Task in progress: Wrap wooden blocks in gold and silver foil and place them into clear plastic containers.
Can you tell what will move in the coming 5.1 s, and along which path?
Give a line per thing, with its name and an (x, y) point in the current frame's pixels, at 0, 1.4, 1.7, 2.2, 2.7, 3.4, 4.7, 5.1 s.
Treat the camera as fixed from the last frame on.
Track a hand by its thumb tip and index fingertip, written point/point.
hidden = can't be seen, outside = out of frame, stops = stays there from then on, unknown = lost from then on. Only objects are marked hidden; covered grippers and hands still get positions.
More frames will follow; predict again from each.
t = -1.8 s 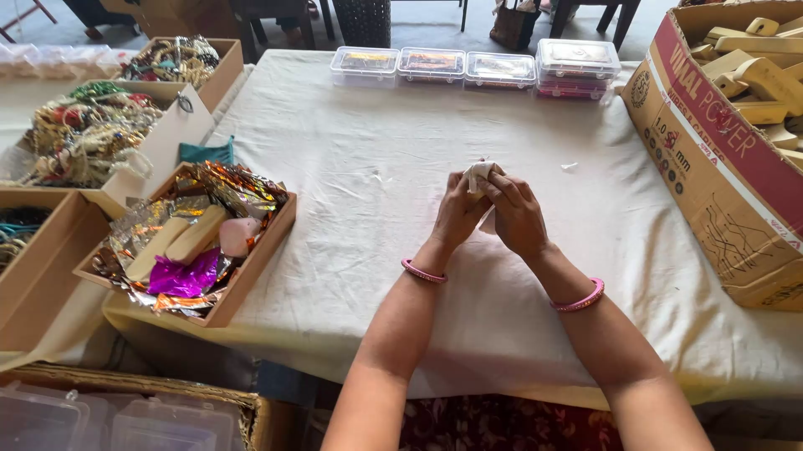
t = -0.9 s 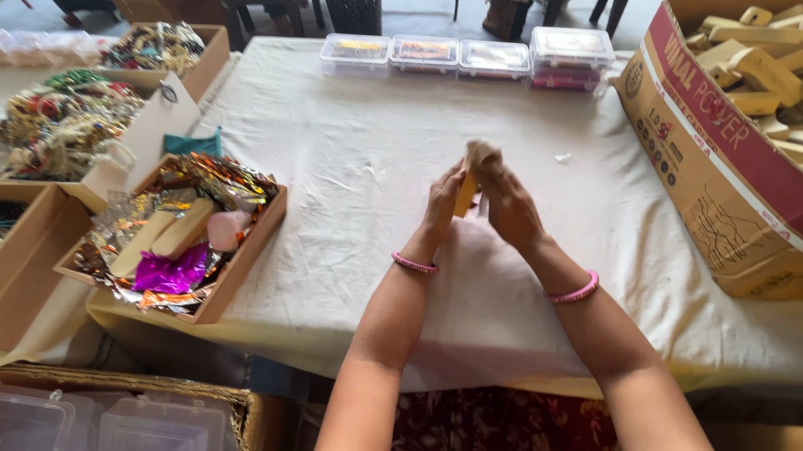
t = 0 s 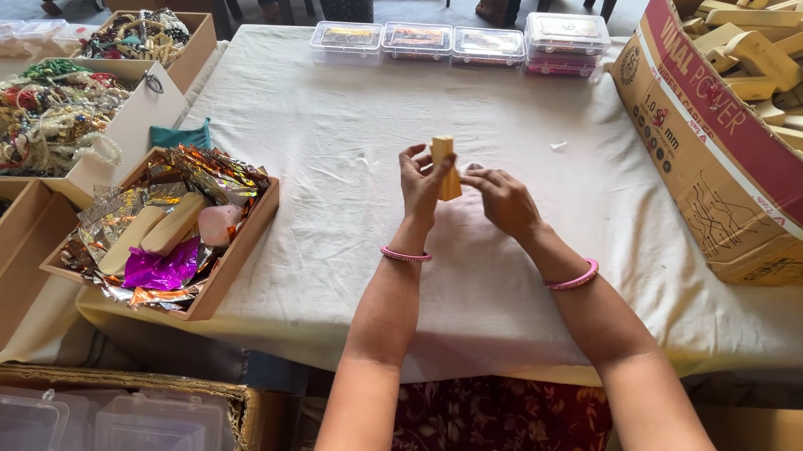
white wiping cloth: (474, 169) (473, 146) (497, 175) (471, 181) (483, 157) (491, 167) (488, 168) (481, 168)
light wooden block: (443, 167) (457, 208) (472, 185) (460, 200) (467, 192) (472, 168) stops
light wooden block: (449, 168) (468, 211) (480, 192) (450, 209) (452, 204) (455, 175) stops
left hand: (452, 156)/(423, 145) (452, 165)/(469, 152) (471, 170)/(483, 161) (461, 166)/(478, 159) (465, 170)/(478, 158) (479, 177)/(481, 152) stops
right hand: (482, 184)/(465, 175) (465, 188)/(458, 180) (506, 158)/(506, 152) (480, 172)/(480, 164) (485, 166)/(495, 151) (497, 162)/(495, 157) (497, 163)/(489, 154) (494, 166)/(487, 157)

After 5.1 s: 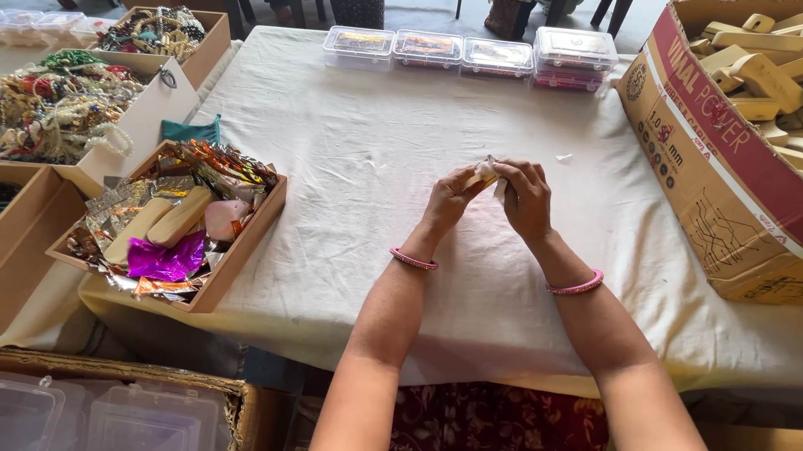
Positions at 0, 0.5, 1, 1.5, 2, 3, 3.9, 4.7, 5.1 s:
white wiping cloth: (491, 174) (458, 187) (458, 188) (485, 166) (487, 180) (488, 173) (491, 169) (496, 178) (475, 175)
light wooden block: (477, 178) (466, 183) (469, 193) (473, 200) (474, 202) (475, 200) (478, 195) (468, 183) (468, 222)
light wooden block: (481, 182) (476, 183) (495, 216) (495, 216) (495, 216) (495, 216) (495, 216) (487, 206) (471, 195)
left hand: (486, 183)/(487, 164) (456, 167)/(468, 162) (465, 173)/(471, 167) (471, 171)/(477, 169) (476, 173)/(485, 168) (473, 177)/(481, 169) (482, 176)/(483, 161) (481, 184)/(479, 178) (473, 172)/(482, 164)
right hand: (504, 173)/(496, 164) (468, 200)/(460, 189) (467, 198)/(463, 189) (490, 176)/(492, 167) (491, 182)/(492, 173) (491, 183)/(494, 173) (493, 178)/(496, 169) (495, 177)/(504, 168) (477, 190)/(481, 176)

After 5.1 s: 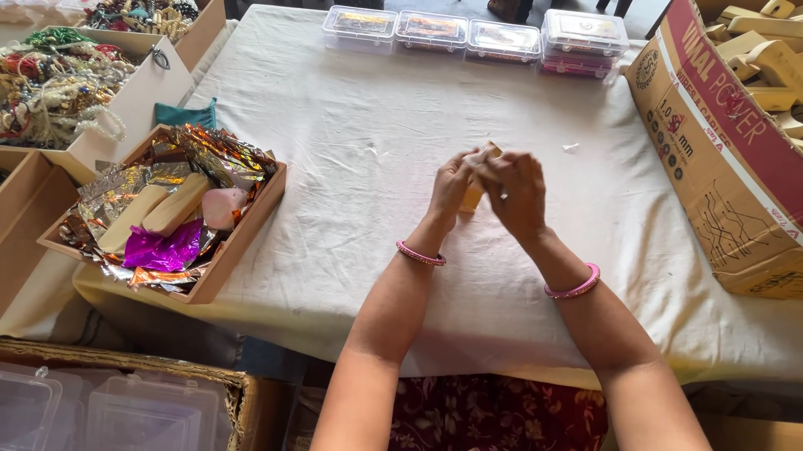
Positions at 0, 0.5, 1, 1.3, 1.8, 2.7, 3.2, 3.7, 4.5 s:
white wiping cloth: (477, 160) (475, 178) (480, 180) (498, 164) (496, 161) (493, 132) (509, 150) (478, 170) (468, 168)
light wooden block: (467, 208) (467, 208) (467, 208) (483, 173) (475, 168) (472, 187) (483, 171) (478, 170) (480, 164)
light wooden block: (479, 179) (490, 164) (445, 162) (456, 170) (467, 167) (467, 185) (476, 169) (469, 170) (473, 161)
left hand: (474, 157)/(483, 150) (474, 159)/(485, 150) (433, 146)/(442, 145) (450, 152)/(456, 160) (455, 151)/(467, 152) (461, 161)/(480, 159) (470, 156)/(482, 149) (460, 161)/(473, 153) (455, 159)/(472, 153)
right hand: (479, 176)/(483, 161) (484, 177)/(483, 165) (478, 196)/(489, 168) (490, 181)/(499, 166) (479, 173)/(483, 173) (483, 170)/(485, 140) (509, 151)/(510, 135) (484, 167)/(486, 162) (467, 182)/(474, 170)

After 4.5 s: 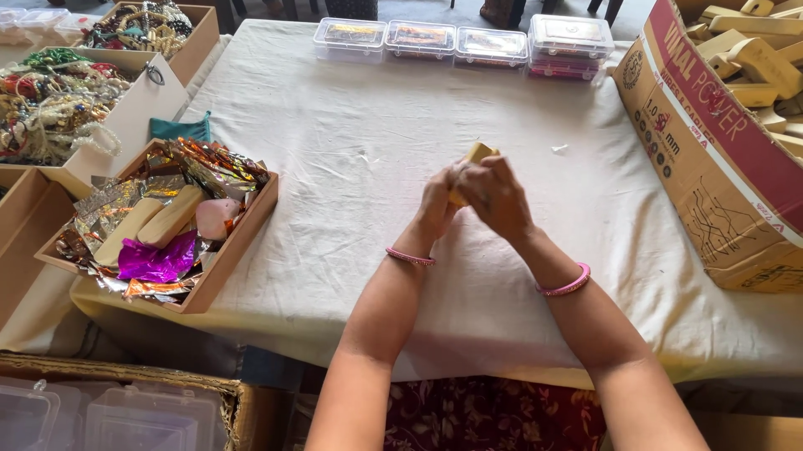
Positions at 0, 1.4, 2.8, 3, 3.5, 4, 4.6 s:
white wiping cloth: (462, 173) hidden hidden (494, 171) (472, 175) (477, 174) (483, 173)
light wooden block: (474, 169) (450, 183) hidden (456, 183) (451, 184) (461, 182) (482, 178)
light wooden block: (468, 167) (465, 194) hidden (481, 192) (472, 193) (479, 192) (482, 189)
left hand: (450, 164)/(467, 158) (483, 198)/(444, 134) (472, 198)/(442, 138) (474, 202)/(440, 137) (476, 203)/(439, 138) (473, 202)/(443, 136) (476, 202)/(473, 170)
right hand: (461, 187)/(468, 175) (470, 185)/(468, 176) (464, 195)/(457, 187) (504, 175)/(502, 169) (483, 181)/(480, 173) (497, 178)/(487, 170) (493, 174)/(484, 167)

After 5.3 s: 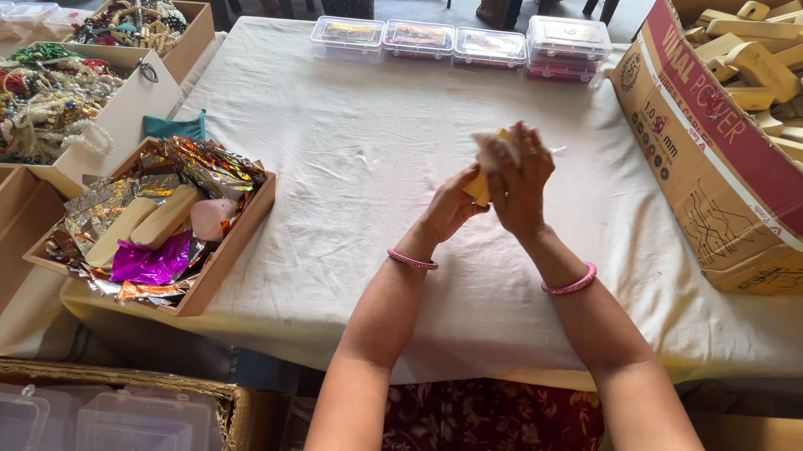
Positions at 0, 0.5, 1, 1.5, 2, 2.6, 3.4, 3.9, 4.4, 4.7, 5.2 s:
white wiping cloth: (493, 150) (509, 133) (490, 156) (490, 160) (459, 184) (449, 171) (489, 160) (485, 169) (490, 166) (491, 166) (457, 152)
light wooden block: (482, 183) (488, 161) (484, 164) (481, 167) (469, 157) (468, 163) (480, 167) (477, 172) (472, 171) (470, 171) (465, 170)
light wooden block: (477, 187) (483, 163) (480, 166) (477, 168) (460, 157) (460, 163) (475, 167) (474, 173) (468, 172) (464, 171) (459, 170)
left hand: (473, 166)/(493, 166) (472, 165)/(488, 155) (492, 183)/(481, 135) (488, 180)/(482, 146) (448, 148)/(465, 139) (451, 152)/(466, 138) (486, 173)/(485, 148) (482, 172)/(483, 139) (485, 177)/(487, 144) (484, 176)/(486, 143) (453, 154)/(460, 140)
right hand: (493, 168)/(497, 137) (488, 168)/(489, 141) (497, 165)/(487, 163) (495, 166)/(485, 158) (474, 186)/(467, 178) (460, 185)/(453, 179) (505, 159)/(493, 148) (496, 161)/(487, 154) (501, 162)/(493, 149) (502, 162)/(493, 152) (468, 176)/(460, 166)

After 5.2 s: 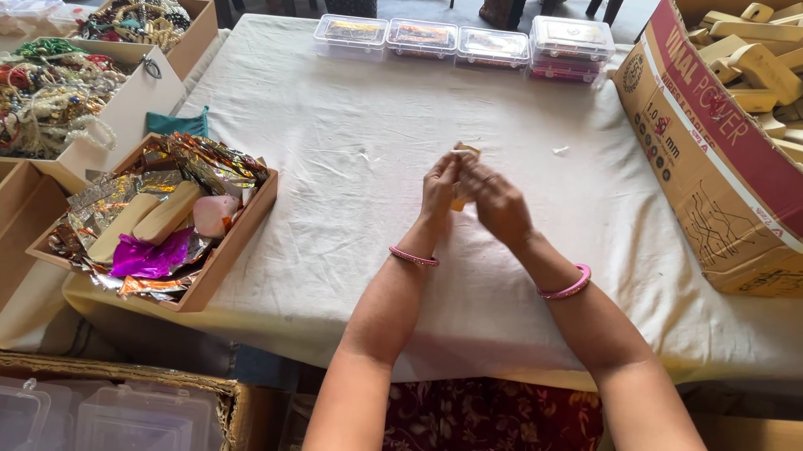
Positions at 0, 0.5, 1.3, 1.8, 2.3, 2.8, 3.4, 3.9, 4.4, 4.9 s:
white wiping cloth: (459, 158) (462, 168) (475, 190) (478, 190) (478, 189) (473, 173) (485, 185) (445, 179) (476, 144) (515, 152)
light wooden block: (467, 175) (463, 179) (470, 179) (468, 185) (453, 162) (464, 189) (477, 176) (436, 160) (458, 191) (452, 175)
light wooden block: (460, 175) (456, 178) (463, 179) (469, 192) (448, 169) (459, 190) (472, 176) (430, 161) (453, 190) (445, 175)
left hand: (454, 159)/(461, 145) (445, 166)/(455, 150) (451, 160)/(474, 156) (473, 199)/(457, 143) (445, 152)/(425, 139) (452, 159)/(470, 148) (477, 166)/(482, 149) (416, 150)/(431, 136) (449, 161)/(462, 150) (436, 158)/(445, 149)
right hand: (470, 182)/(461, 171) (471, 189)/(464, 180) (482, 176)/(477, 165) (483, 189)/(477, 174) (484, 176)/(482, 166) (460, 195)/(469, 155) (494, 162)/(493, 145) (455, 201)/(444, 194) (471, 185)/(466, 166) (535, 148)/(538, 146)

